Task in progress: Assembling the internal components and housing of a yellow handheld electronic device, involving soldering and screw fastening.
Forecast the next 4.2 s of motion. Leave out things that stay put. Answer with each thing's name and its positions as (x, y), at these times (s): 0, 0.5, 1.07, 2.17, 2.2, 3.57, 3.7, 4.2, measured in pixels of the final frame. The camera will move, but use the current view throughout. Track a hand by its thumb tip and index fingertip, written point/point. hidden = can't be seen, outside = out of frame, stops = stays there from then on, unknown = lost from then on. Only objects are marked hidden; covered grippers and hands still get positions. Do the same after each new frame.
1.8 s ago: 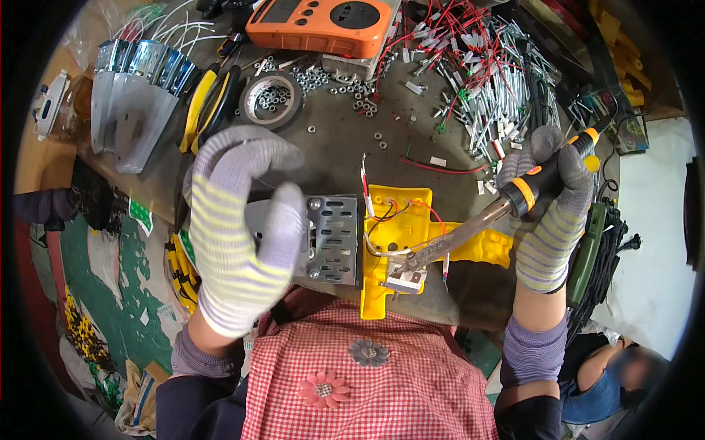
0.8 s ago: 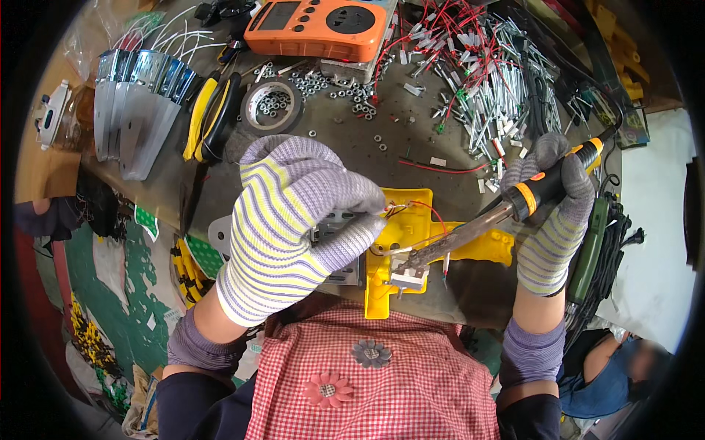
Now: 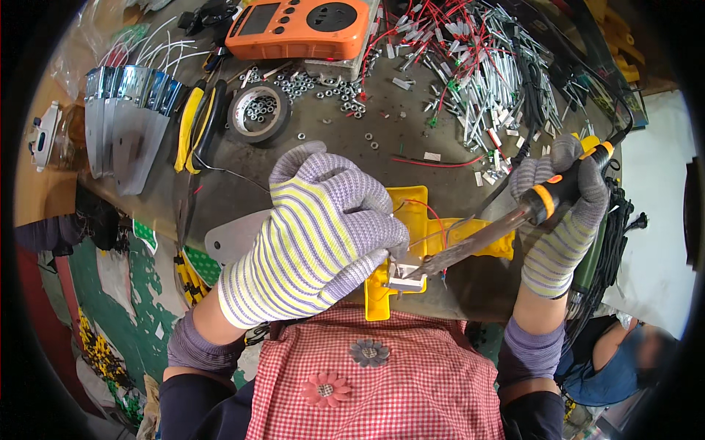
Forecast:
black and orange soldering iron: (538, 203) (543, 202) (512, 163) (514, 177) (514, 177) (506, 169) (506, 169) (506, 176)
thin solder wire: (237, 175) (235, 176) (237, 173) (236, 173) (236, 173) (201, 198) (221, 200) (229, 197)
left hand: (375, 257)/(391, 240) (376, 257)/(389, 242) (375, 260)/(387, 247) (370, 276)/(380, 269) (370, 275)/(381, 269) (339, 264)/(342, 253) (367, 276)/(373, 267) (378, 275)/(385, 262)
right hand: (592, 156)/(562, 151) (598, 158)/(568, 152) (544, 97)/(515, 105) (549, 105)/(518, 113) (549, 104)/(519, 113) (540, 105)/(513, 114) (542, 106)/(513, 117) (545, 109)/(513, 120)

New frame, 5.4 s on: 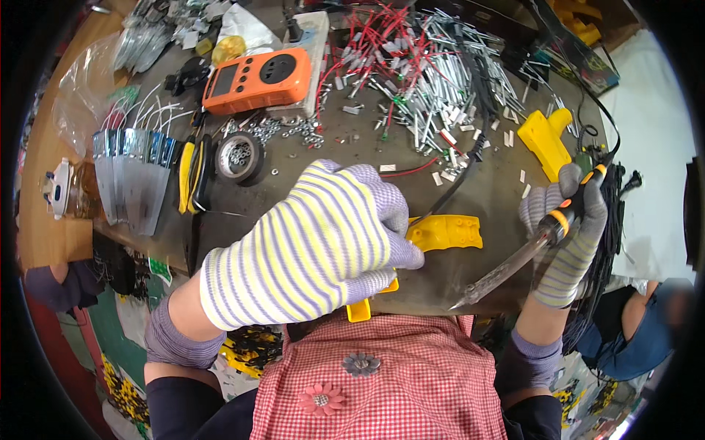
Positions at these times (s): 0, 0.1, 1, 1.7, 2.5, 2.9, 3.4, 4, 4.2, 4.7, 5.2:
black and orange soldering iron: (554, 227) (548, 239) (499, 245) (507, 240) (513, 233) (514, 259) (517, 259) (503, 306) (497, 312) (515, 301) (553, 235)
black power cord: (483, 126) (487, 130) (461, 133) (460, 133) (462, 135) (461, 130) (458, 131) (466, 134) (463, 134) (466, 134) (468, 138)
left hand: (390, 277)/(403, 257) (397, 268)/(410, 249) (369, 256)/(382, 231) (369, 255)/(390, 206) (377, 254)/(392, 210) (381, 259)/(396, 208) (378, 257)/(402, 206) (377, 254)/(392, 212) (375, 254)/(390, 213) (374, 253)/(390, 209) (377, 260)/(390, 214)
right hand: (596, 179)/(569, 186) (593, 195)/(564, 201) (565, 219)/(539, 214) (568, 219)/(546, 209) (567, 212)/(542, 207) (577, 241)/(551, 240) (583, 247)/(559, 238) (555, 337)/(557, 321) (554, 327)/(551, 334) (580, 339)/(565, 299) (607, 219)/(580, 216)

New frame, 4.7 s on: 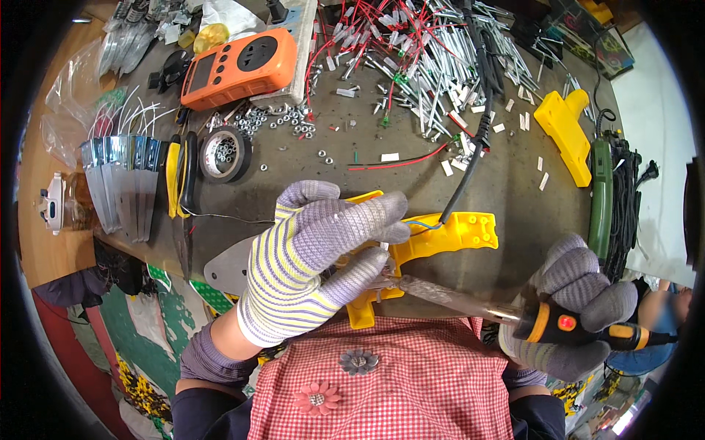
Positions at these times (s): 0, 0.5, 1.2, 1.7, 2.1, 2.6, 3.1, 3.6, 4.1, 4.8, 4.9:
black and orange soldering iron: (533, 321) (576, 238) (511, 11) outside stops
white thermostat switch: (383, 280) (383, 280) (383, 280) (383, 280) (386, 275) (389, 268) (389, 270) (383, 272) (376, 273) (370, 279) (369, 279)
left hand: (377, 257)/(393, 210) (380, 265)/(394, 216) (381, 269)/(393, 218) (386, 261)/(401, 201) (373, 302)/(386, 282) (372, 306)/(403, 293) (374, 307)/(404, 296) (373, 310)/(397, 294) (344, 261)/(345, 245) (354, 265)/(347, 255) (350, 260)/(339, 247)
right hand: (596, 362)/(585, 311) (631, 220)/(602, 214) (544, 60)/(535, 26) (456, 19)/outside (410, 253)/(390, 214) (391, 255)/(390, 239) (401, 261)/(395, 241) (402, 276)/(396, 260) (390, 298)/(393, 276) (383, 297)/(378, 289) (384, 297)/(380, 290)

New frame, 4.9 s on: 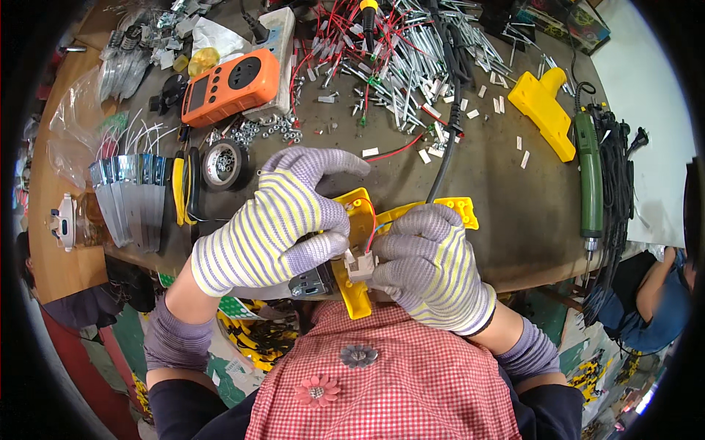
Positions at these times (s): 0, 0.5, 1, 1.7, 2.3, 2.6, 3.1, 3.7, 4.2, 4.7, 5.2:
yellow housing with metal heating plate: (359, 233) (359, 233) (359, 233) (359, 233) (359, 233) (359, 233) (347, 250) (352, 280) (354, 289) (349, 284) (334, 266)
white thermostat switch: (361, 266) (365, 264) (365, 262) (362, 272) (375, 255) (375, 258) (367, 256) (369, 275) (377, 280) (365, 268) (350, 264)
left hand: (340, 248)/(330, 238) (345, 251)/(341, 239) (320, 277)/(311, 255) (340, 260)/(339, 227) (345, 276)/(344, 251) (327, 285)/(308, 233) (333, 287)/(304, 208) (340, 323)/(309, 243) (342, 329)/(315, 252) (334, 328)/(307, 242) (351, 326)/(367, 282)
right hand: (377, 283)/(372, 275) (378, 280)/(373, 272) (386, 286)/(386, 260) (385, 296)/(370, 261) (391, 279)/(370, 252) (393, 284)/(369, 255) (376, 264)/(361, 235) (382, 296)/(370, 271) (387, 311)/(387, 280) (402, 299)/(375, 278) (460, 298)/(464, 256)

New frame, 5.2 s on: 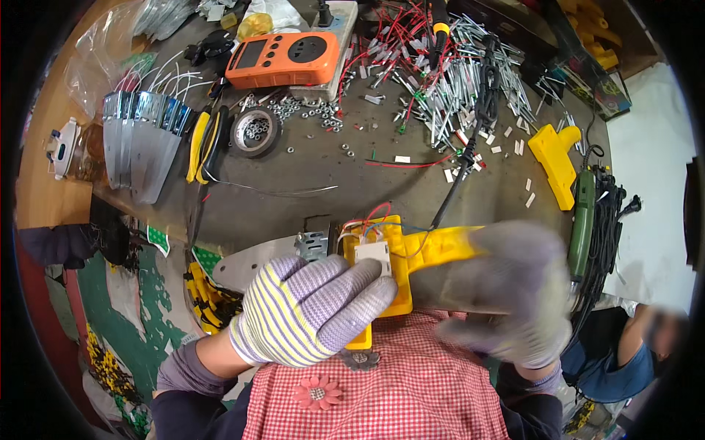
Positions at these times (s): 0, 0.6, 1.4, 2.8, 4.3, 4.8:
yellow housing with metal heating plate: (358, 255) (405, 268) (410, 267) (415, 267) (408, 276) (408, 276)
green electric screwdriver: (582, 225) (597, 234) (616, 167) (479, 364) (598, 249) (579, 313)
small screw: hidden hidden hidden hidden (460, 180) (429, 274)
left hand: (356, 317)/(387, 277) (407, 261)/(406, 207) (405, 253)/(405, 204) (426, 246)/(411, 207) (439, 214)/(447, 170) (413, 292)/(420, 261)
right hand: (463, 309)/(479, 270) (602, 232)/(609, 216) (649, 176)/(616, 112) outside (631, 391)/(681, 188) unknown

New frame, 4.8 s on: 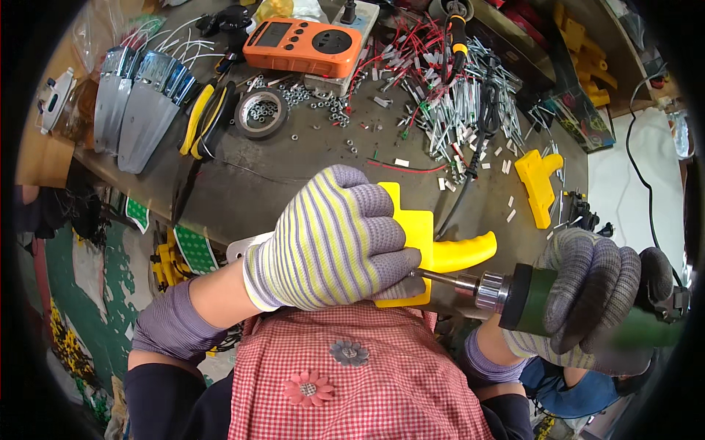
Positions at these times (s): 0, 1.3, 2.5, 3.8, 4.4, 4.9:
yellow housing with metal heating plate: (412, 242) (397, 250) (448, 282) (330, 227) (394, 223) (394, 223)
black power cord: (476, 159) (476, 159) (476, 159) (488, 195) (473, 231) (467, 233)
green electric screwdriver: (562, 306) (515, 326) (596, 337) (567, 223) stops
small screw: (415, 272) (380, 255) hidden hidden hidden hidden
left hand: (398, 289)/(408, 259) (360, 303)/(366, 209) (405, 287)/(397, 266) (303, 267)/(316, 165) (370, 247)/(383, 235) (372, 232)/(382, 218)
right hand: (636, 363)/(657, 284) (583, 397)/(556, 240) (653, 302)/(643, 214) (482, 206)/(487, 179) (468, 239)/(471, 227) (449, 249)/(465, 219)

